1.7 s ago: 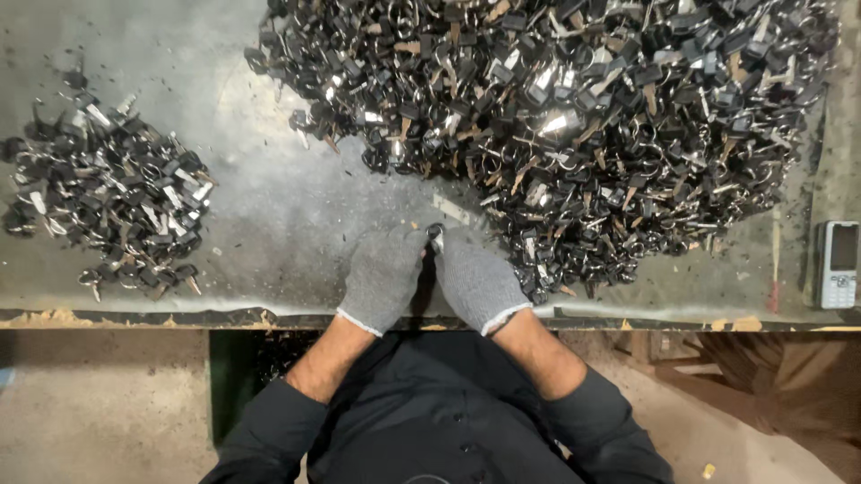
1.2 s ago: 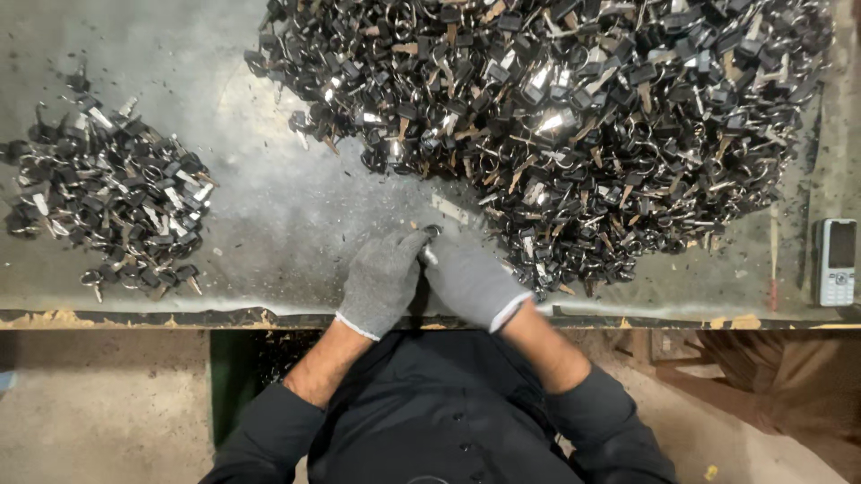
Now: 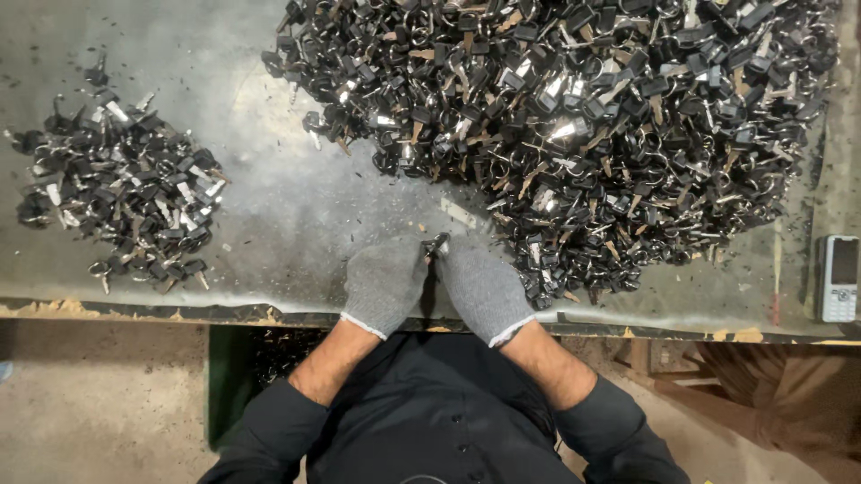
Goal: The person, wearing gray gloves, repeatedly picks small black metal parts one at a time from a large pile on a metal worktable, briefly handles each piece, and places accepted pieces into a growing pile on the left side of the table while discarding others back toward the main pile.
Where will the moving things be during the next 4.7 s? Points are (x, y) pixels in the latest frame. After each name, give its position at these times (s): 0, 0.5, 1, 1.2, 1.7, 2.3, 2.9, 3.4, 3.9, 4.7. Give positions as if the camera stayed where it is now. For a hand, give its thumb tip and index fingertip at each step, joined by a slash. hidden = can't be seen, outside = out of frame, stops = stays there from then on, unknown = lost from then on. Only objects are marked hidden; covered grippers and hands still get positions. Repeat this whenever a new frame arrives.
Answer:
black-headed keys on a ring: (433, 246) (436, 246) (439, 236) (426, 236) (437, 232) (439, 229) (441, 237) (280, 203) (220, 179) (220, 179)
black-headed keys on a ring: hidden hidden hidden hidden hidden hidden hidden hidden (387, 235) (433, 234)
small metal trimming blade: (443, 249) (445, 251) (427, 273) (458, 258) (452, 243) (437, 252) (438, 260) (450, 258) (443, 259) (450, 265)
left hand: (424, 260)/(415, 257) (424, 258)/(417, 253) (434, 231)/(446, 206) (425, 248)/(417, 225) (420, 257)/(425, 238) (418, 252)/(427, 230) (422, 266)/(421, 259) (346, 220)/(339, 213) (402, 236)/(395, 223) (418, 248)/(424, 226)
right hand: (441, 266)/(457, 260) (444, 265)/(456, 256) (430, 288)/(441, 277) (464, 277)/(464, 254) (447, 264)/(461, 252) (440, 266)/(450, 257) (445, 274)/(450, 256) (452, 268)/(463, 259) (448, 279)/(459, 265) (449, 279)/(458, 247)

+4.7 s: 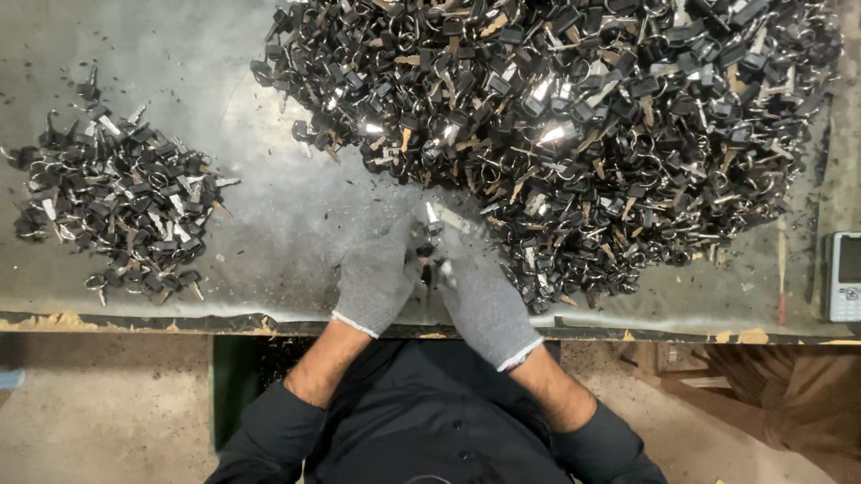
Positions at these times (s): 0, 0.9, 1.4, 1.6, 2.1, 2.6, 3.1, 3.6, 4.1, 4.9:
small metal trimming blade: (445, 270) (447, 269) (449, 269) (437, 267) (440, 272) (450, 265) (439, 249) (441, 250) (447, 242) (448, 263)
left hand: (413, 254)/(419, 231) (420, 256)/(427, 236) (417, 270)/(416, 256) (413, 271)/(419, 254) (418, 265)/(414, 260) (419, 258)/(417, 235) (418, 258)/(422, 246) (418, 260)/(424, 241) (416, 261)/(419, 228) (420, 262)/(417, 246)
right hand: (444, 284)/(454, 251) (456, 272)/(458, 243) (455, 286)/(464, 265) (451, 276)/(456, 265) (444, 290)/(450, 274) (447, 273)/(465, 271) (447, 272)/(451, 256) (450, 264)/(461, 255) (446, 265)/(461, 251) (454, 276)/(458, 241)

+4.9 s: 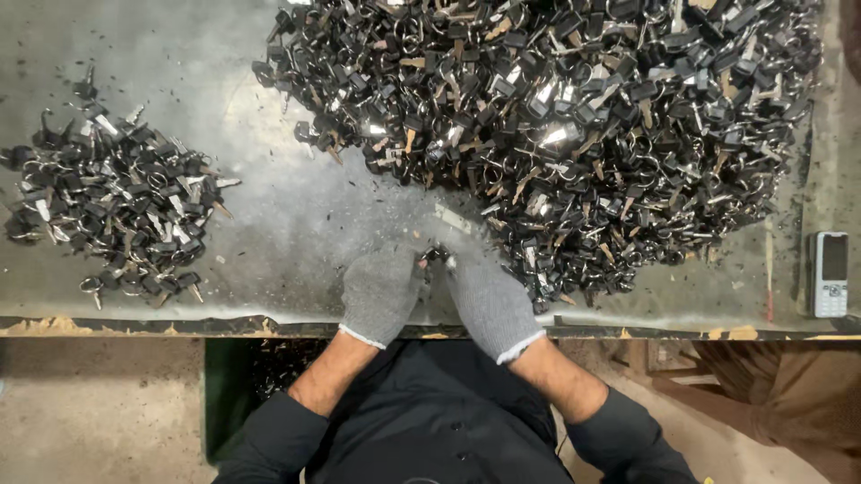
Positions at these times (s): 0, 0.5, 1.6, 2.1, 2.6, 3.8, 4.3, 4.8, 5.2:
black-headed keys on a ring: (433, 254) (433, 252) (218, 176) stops
black-headed keys on a ring: hidden hidden (425, 236) (435, 244) (435, 240) (443, 228) (458, 231) (431, 242) (433, 243)
small metal trimming blade: (448, 263) (441, 258) (446, 268) (441, 253) hidden (419, 275) (449, 267) (439, 246) (442, 255)
left hand: (420, 263)/(417, 247) (422, 271)/(421, 255) (425, 258)/(414, 222) (418, 260)/(419, 247) (417, 254)/(431, 230) (429, 233)/(441, 194) (450, 229)/(457, 212) (419, 259)/(426, 234) (419, 264)/(420, 246)
right hand: (454, 277)/(458, 242) (447, 270)/(458, 252) (446, 276)/(459, 240) (442, 274)/(452, 260) (453, 265)/(456, 254) (427, 288)/(435, 264) (453, 278)/(463, 259) (438, 265)/(450, 243) (442, 274)/(456, 259)

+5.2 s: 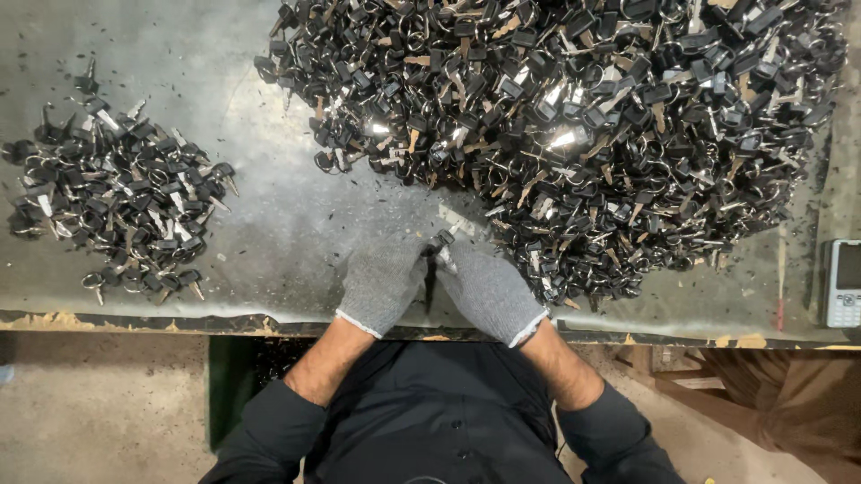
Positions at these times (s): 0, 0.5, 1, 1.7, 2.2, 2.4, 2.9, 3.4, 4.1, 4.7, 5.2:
black-headed keys on a ring: (331, 160) (331, 160) (331, 160) (331, 160) (331, 160) (331, 160) (366, 183) (427, 237) (435, 234) (441, 235) (437, 228)
left hand: (422, 264)/(424, 246) (419, 260)/(420, 238) (422, 256)/(428, 241) (426, 266)/(418, 262) (423, 268)/(423, 257) (417, 259)/(403, 271) (365, 188)/(369, 187) (415, 255)/(407, 232) (418, 261)/(421, 245) (423, 255)/(431, 237) (416, 260)/(434, 238)
right hand: (445, 275)/(460, 260) (449, 267)/(461, 262) (454, 265)/(451, 226) (453, 278)/(456, 260) (447, 270)/(455, 259) (446, 270)/(455, 261) (438, 280)/(451, 265) (448, 292)/(444, 264) (448, 267)/(453, 249) (454, 260)/(459, 248) (438, 268)/(441, 251)

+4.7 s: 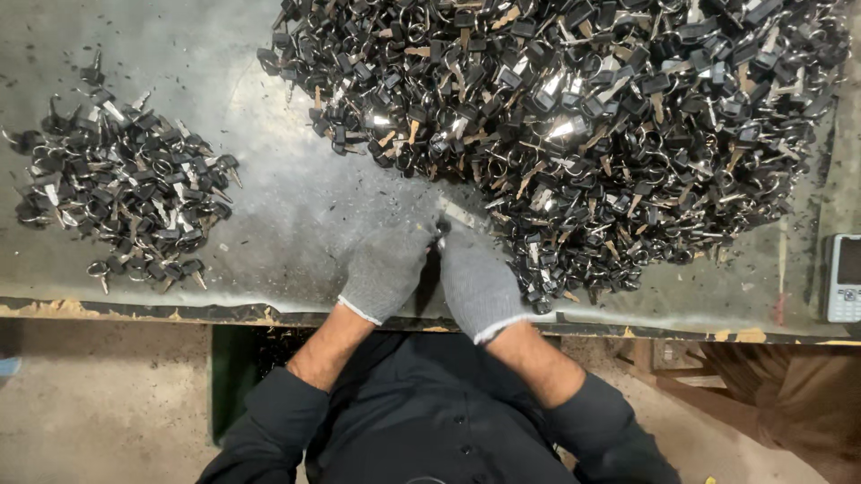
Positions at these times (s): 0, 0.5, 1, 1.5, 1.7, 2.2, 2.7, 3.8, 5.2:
black-headed keys on a ring: (441, 229) (437, 221) (439, 239) (439, 244) (455, 236) (445, 228) (438, 234) (443, 237) (214, 216)
small metal trimming blade: (441, 243) (433, 250) (439, 259) (423, 286) (454, 253) (443, 245) (444, 240) (450, 244) (482, 264)
left hand: (423, 248)/(432, 230) (417, 253)/(435, 231) (419, 253)/(413, 254) (437, 246)/(448, 224) (451, 243)/(435, 236) (424, 251)/(436, 214) (426, 249)/(432, 237) (424, 255)/(421, 248) (495, 215)/(499, 179)
right hand: (455, 253)/(460, 241) (438, 261)/(441, 244) (454, 269)/(453, 243) (426, 298)/(441, 268) (448, 286)/(459, 270) (455, 255)/(462, 241) (454, 257)/(462, 245) (443, 258)/(456, 256) (490, 279)/(499, 271)

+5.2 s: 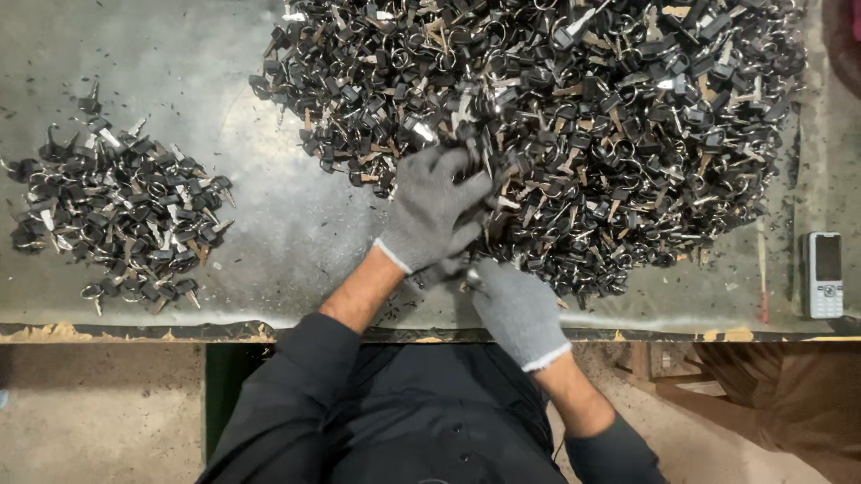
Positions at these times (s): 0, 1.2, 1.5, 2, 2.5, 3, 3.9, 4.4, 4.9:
small metal trimming blade: (472, 276) (440, 273) (425, 293) (420, 280) (413, 282) (416, 283) (423, 294) (415, 284) (415, 284)
left hand: (482, 228)/(484, 193) (404, 284)/(397, 252) (397, 279)/(390, 255) (395, 284)/(396, 269) (394, 286)/(397, 247) (396, 283)/(391, 269) (396, 287)/(389, 257) (394, 286)/(392, 274) (394, 289)/(390, 276)
right hand: (481, 290)/(489, 282) (435, 293)/(453, 281) (425, 311)/(434, 277) (416, 295)/(431, 280) (417, 294)/(432, 283) (417, 300)/(428, 280) (421, 314)/(428, 276) (413, 299)/(424, 270) (414, 301)/(429, 255)

